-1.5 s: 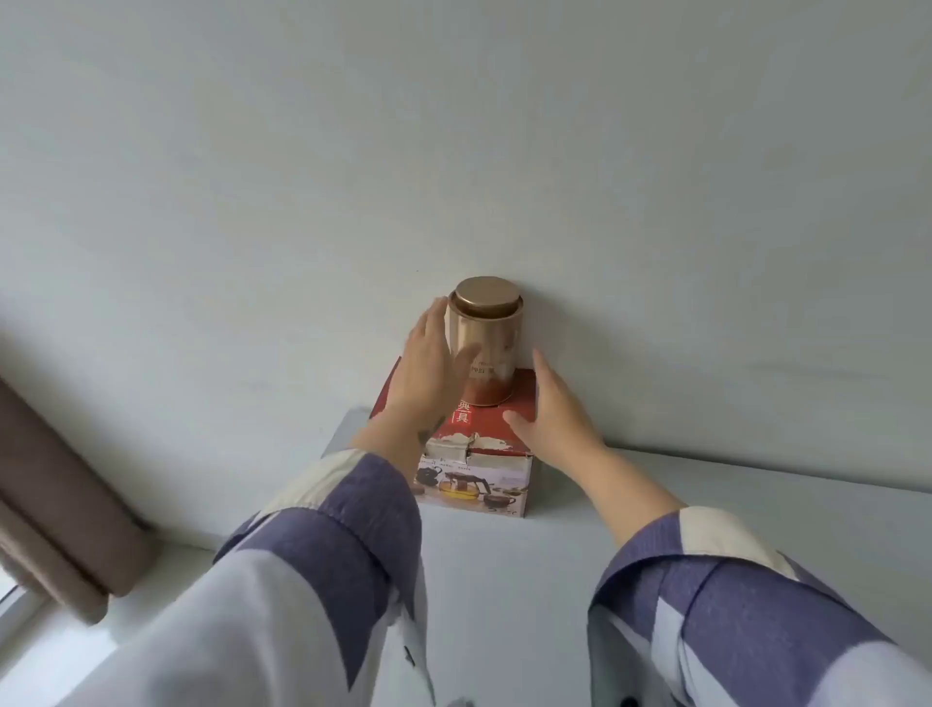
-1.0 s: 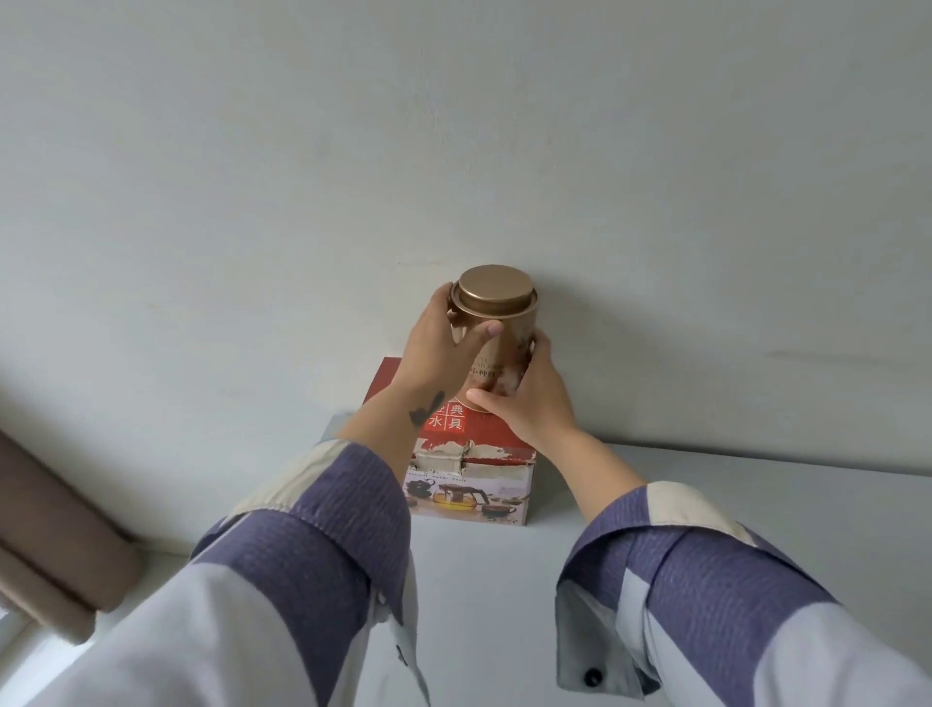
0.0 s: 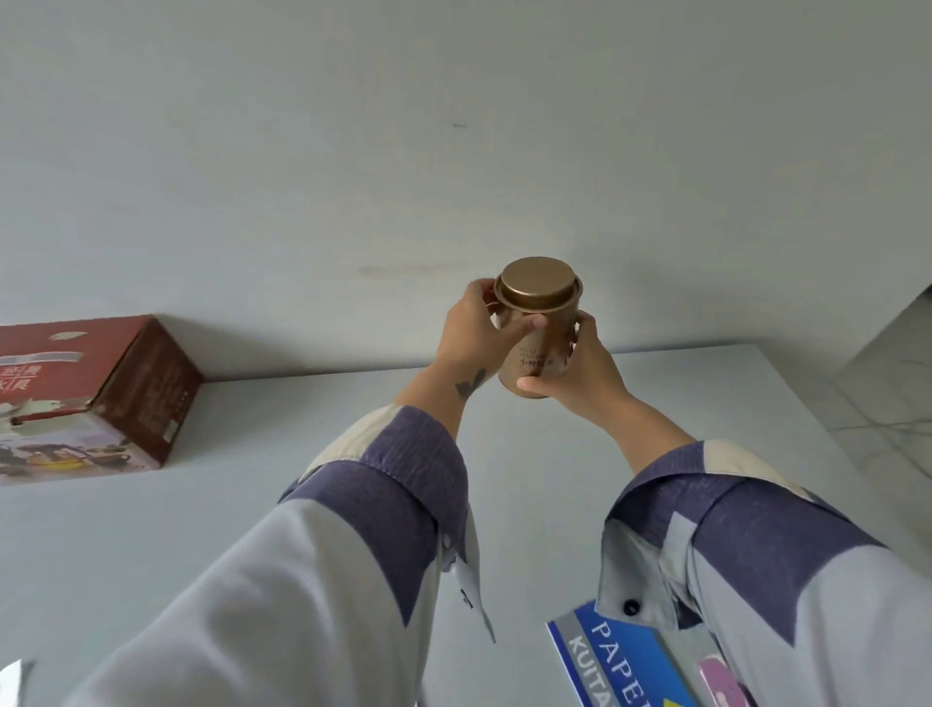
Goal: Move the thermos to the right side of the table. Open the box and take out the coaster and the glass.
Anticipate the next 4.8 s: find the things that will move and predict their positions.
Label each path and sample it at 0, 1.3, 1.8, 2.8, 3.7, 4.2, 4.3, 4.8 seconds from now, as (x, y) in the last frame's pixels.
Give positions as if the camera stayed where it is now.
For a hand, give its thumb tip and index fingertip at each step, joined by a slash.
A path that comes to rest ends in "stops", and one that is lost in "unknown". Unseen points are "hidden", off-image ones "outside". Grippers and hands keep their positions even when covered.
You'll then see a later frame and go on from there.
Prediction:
gold cylindrical thermos: (536, 327) (597, 344) stops
red cardboard tea set box: (87, 399) (87, 399) (87, 399) (66, 401) (38, 427) (46, 430) (31, 434) outside
left hand: (545, 320)/(503, 284) (508, 357)/(499, 313) (46, 502)/(70, 432) outside outside outside outside outside
right hand: (518, 382)/(559, 319) (561, 414)/(588, 382) (177, 513)/(249, 448) (98, 388)/(122, 368) (24, 354)/(12, 304) outside/(22, 373) outside outside

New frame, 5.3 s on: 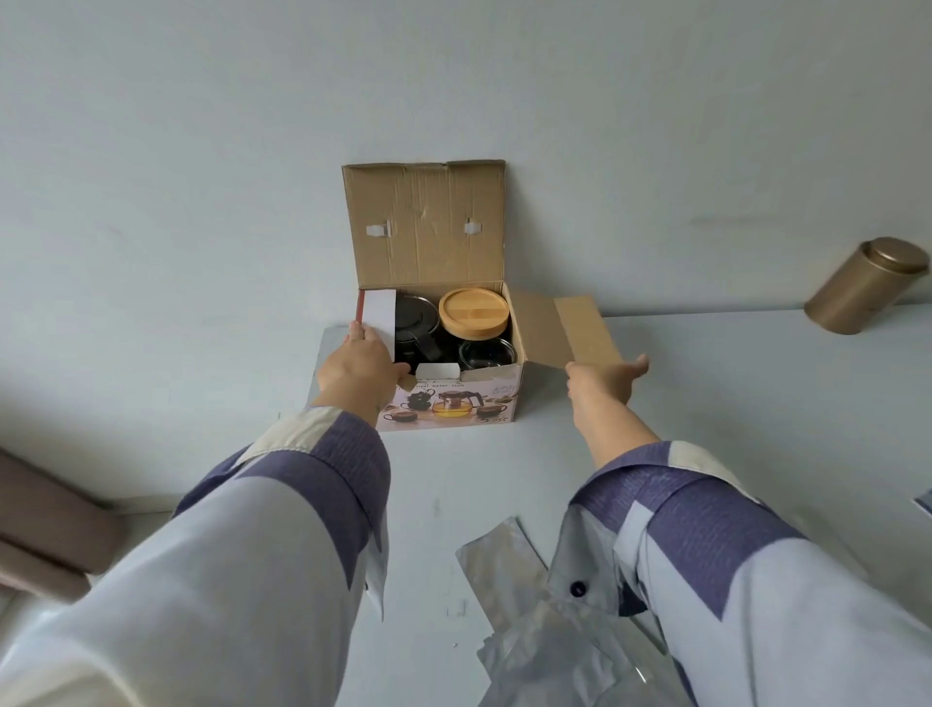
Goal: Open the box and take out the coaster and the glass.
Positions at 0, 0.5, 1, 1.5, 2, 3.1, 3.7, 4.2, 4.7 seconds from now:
round bamboo coaster: (473, 311) (473, 311) (473, 311) (473, 311) (465, 308) (736, 344) (752, 316) (743, 311) (759, 318)
left hand: (401, 360)/(359, 321) (395, 352)/(365, 336) (343, 358)/(333, 347) (450, 389)/(349, 339) (449, 382)/(354, 349) (688, 418)/(656, 370) (740, 432)/(685, 356) stops
right hand: (571, 367)/(621, 353) (525, 339)/(521, 378) (531, 341)/(526, 321) (507, 331)/(513, 309) (443, 331)/(473, 299) (717, 360)/(738, 329) (733, 330)/(753, 310) (722, 324)/(735, 307) (742, 353)/(746, 314)

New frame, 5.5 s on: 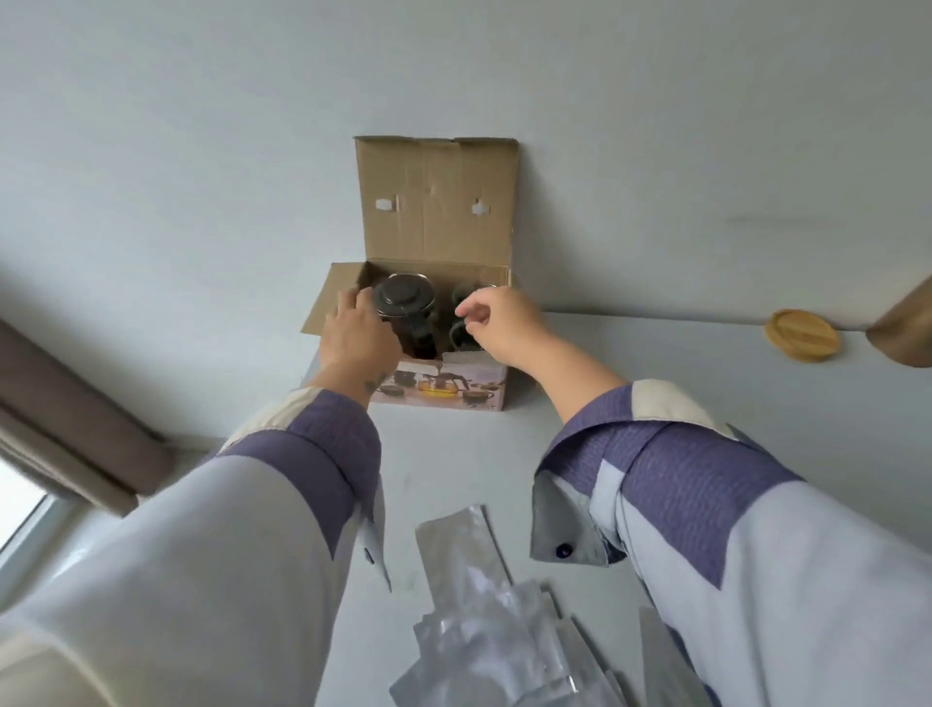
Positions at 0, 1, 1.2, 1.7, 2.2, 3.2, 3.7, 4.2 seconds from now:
round bamboo coaster: hidden hidden (377, 343) (458, 287) (666, 351) (687, 324) stops
left hand: (377, 325)/(364, 284) (355, 349)/(361, 305) (357, 346)/(356, 307) (416, 287)/(425, 269) (620, 342)/(622, 293) (629, 423)/(598, 356) (627, 424)/(595, 357) (515, 325)/(525, 304)
right hand: (470, 321)/(454, 313) (394, 347)/(392, 355) (395, 345)/(385, 346) (461, 305)/(471, 282) (638, 344)/(662, 343) (663, 336)/(686, 317) (663, 341)/(687, 301) (587, 322)/(577, 308)

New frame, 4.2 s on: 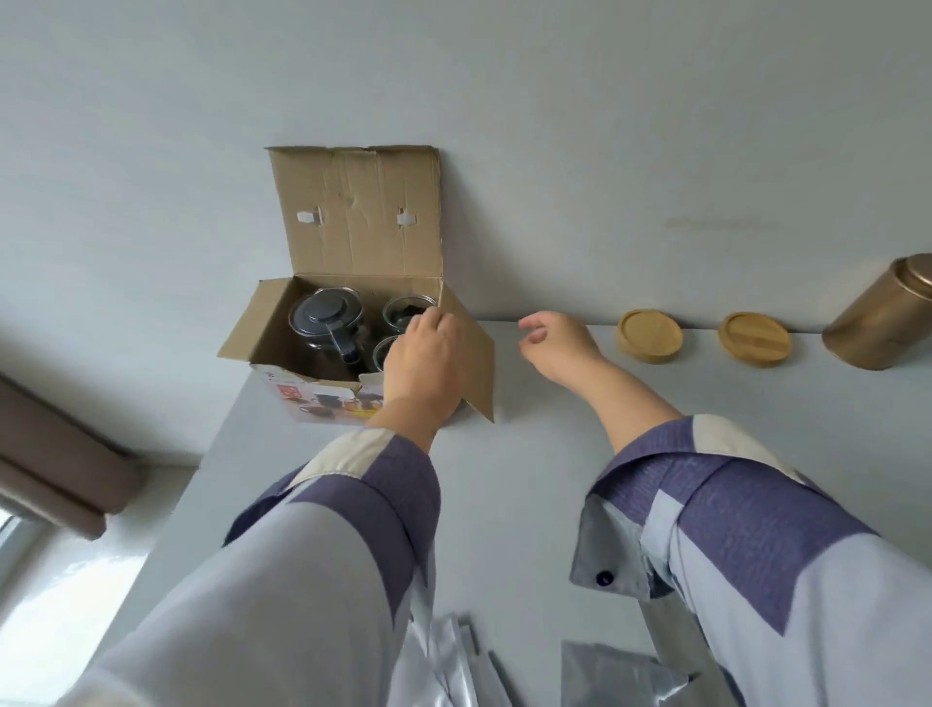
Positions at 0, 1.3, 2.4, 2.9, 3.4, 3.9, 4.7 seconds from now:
glass cup with black handle: (408, 312) (394, 300) (673, 432) (690, 442) stops
left hand: (445, 346)/(458, 323) (343, 364)/(291, 315) (607, 512)/(574, 427) (602, 532)/(573, 434) (484, 390)/(508, 363) (356, 371)/(320, 320) (354, 372)/(320, 319)
right hand: (525, 340)/(517, 324) (356, 315)/(420, 275) (641, 436)/(698, 413) (651, 452)/(720, 425) (582, 384)/(599, 341) (393, 349)/(401, 339) (397, 362)/(415, 340)

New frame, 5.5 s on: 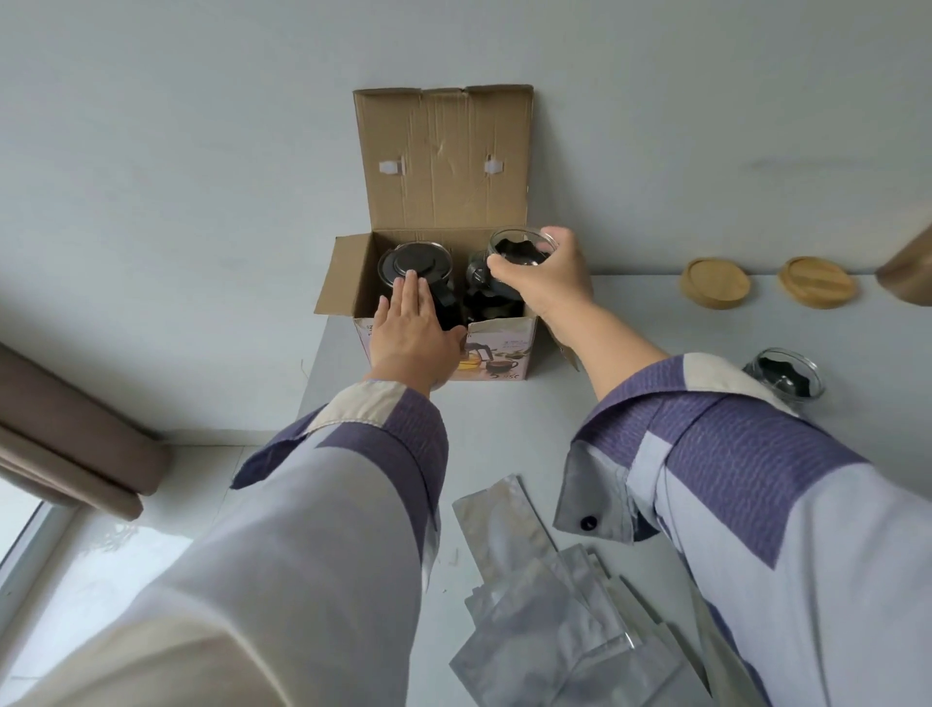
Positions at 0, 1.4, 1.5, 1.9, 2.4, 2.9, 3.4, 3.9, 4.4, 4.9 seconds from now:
glass cup with black handle: (517, 259) (786, 446) (785, 445) (788, 446) hidden hidden hidden hidden hidden (761, 449)
glass cup with black handle: (487, 271) (487, 271) (487, 271) (487, 271) (487, 271) (487, 271) (485, 269) (536, 239) (655, 270) (863, 336)
left hand: (458, 320)/(417, 273) (699, 504)/(663, 418) (697, 504)/(661, 419) (697, 496)/(660, 422) (534, 297)/(538, 271) (450, 284)/(424, 248) (450, 285)/(424, 248) (452, 290)/(427, 253) (546, 284)/(549, 229) (740, 475)/(707, 379)
right hand: (488, 256)/(534, 232) (780, 458)/(830, 434) (779, 458)/(829, 434) (789, 447)/(861, 409) (628, 314)/(656, 268) (482, 291)/(500, 247) (473, 288)/(502, 245) (503, 255)/(564, 208) (629, 275)/(688, 244) (858, 341)/(915, 317)

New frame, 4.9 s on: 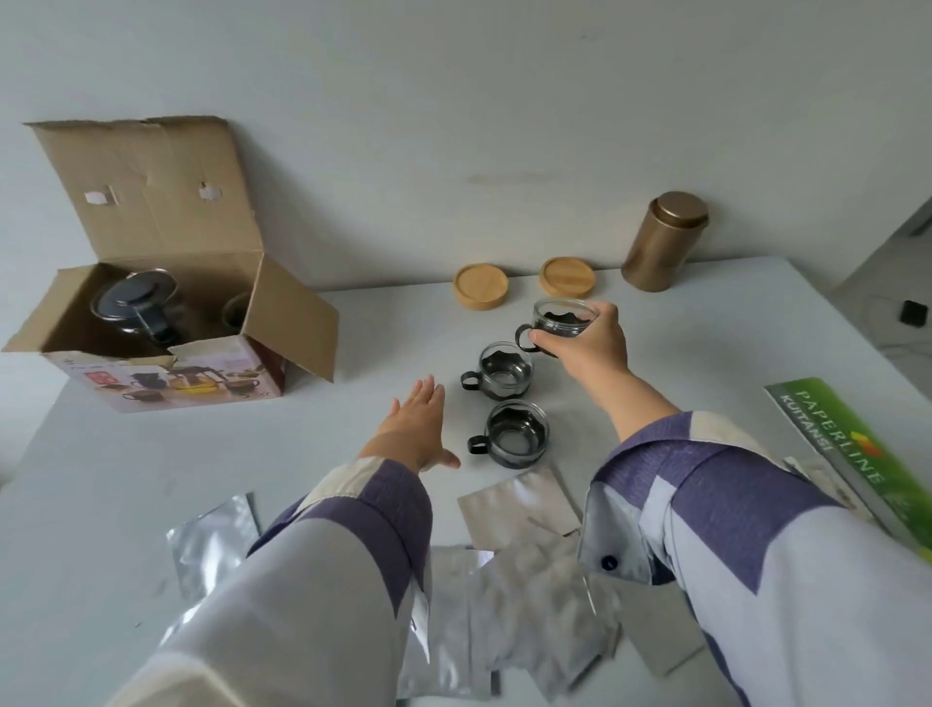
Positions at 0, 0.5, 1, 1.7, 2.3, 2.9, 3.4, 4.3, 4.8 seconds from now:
glass cup with black handle: (562, 324) (602, 353) stops
glass cup with black handle: (237, 312) (237, 312) (237, 312) (237, 312) (237, 312) (233, 312) (236, 275) (599, 367) (611, 408)
left hand: (458, 462)/(438, 376) (475, 472)/(455, 385) (474, 474)/(455, 388) (268, 326)/(272, 289) (181, 326)/(158, 283) (180, 325)/(158, 284) (176, 330)/(159, 288) (484, 491)/(457, 408) (482, 484)/(456, 400)
right hand: (530, 329)/(584, 304) (577, 364)/(626, 343) (573, 373)/(635, 336) (383, 322)/(371, 304) (254, 313)/(246, 286) (252, 317)/(235, 272) (214, 303)/(261, 248) (571, 384)/(626, 349) (587, 425)/(635, 389)

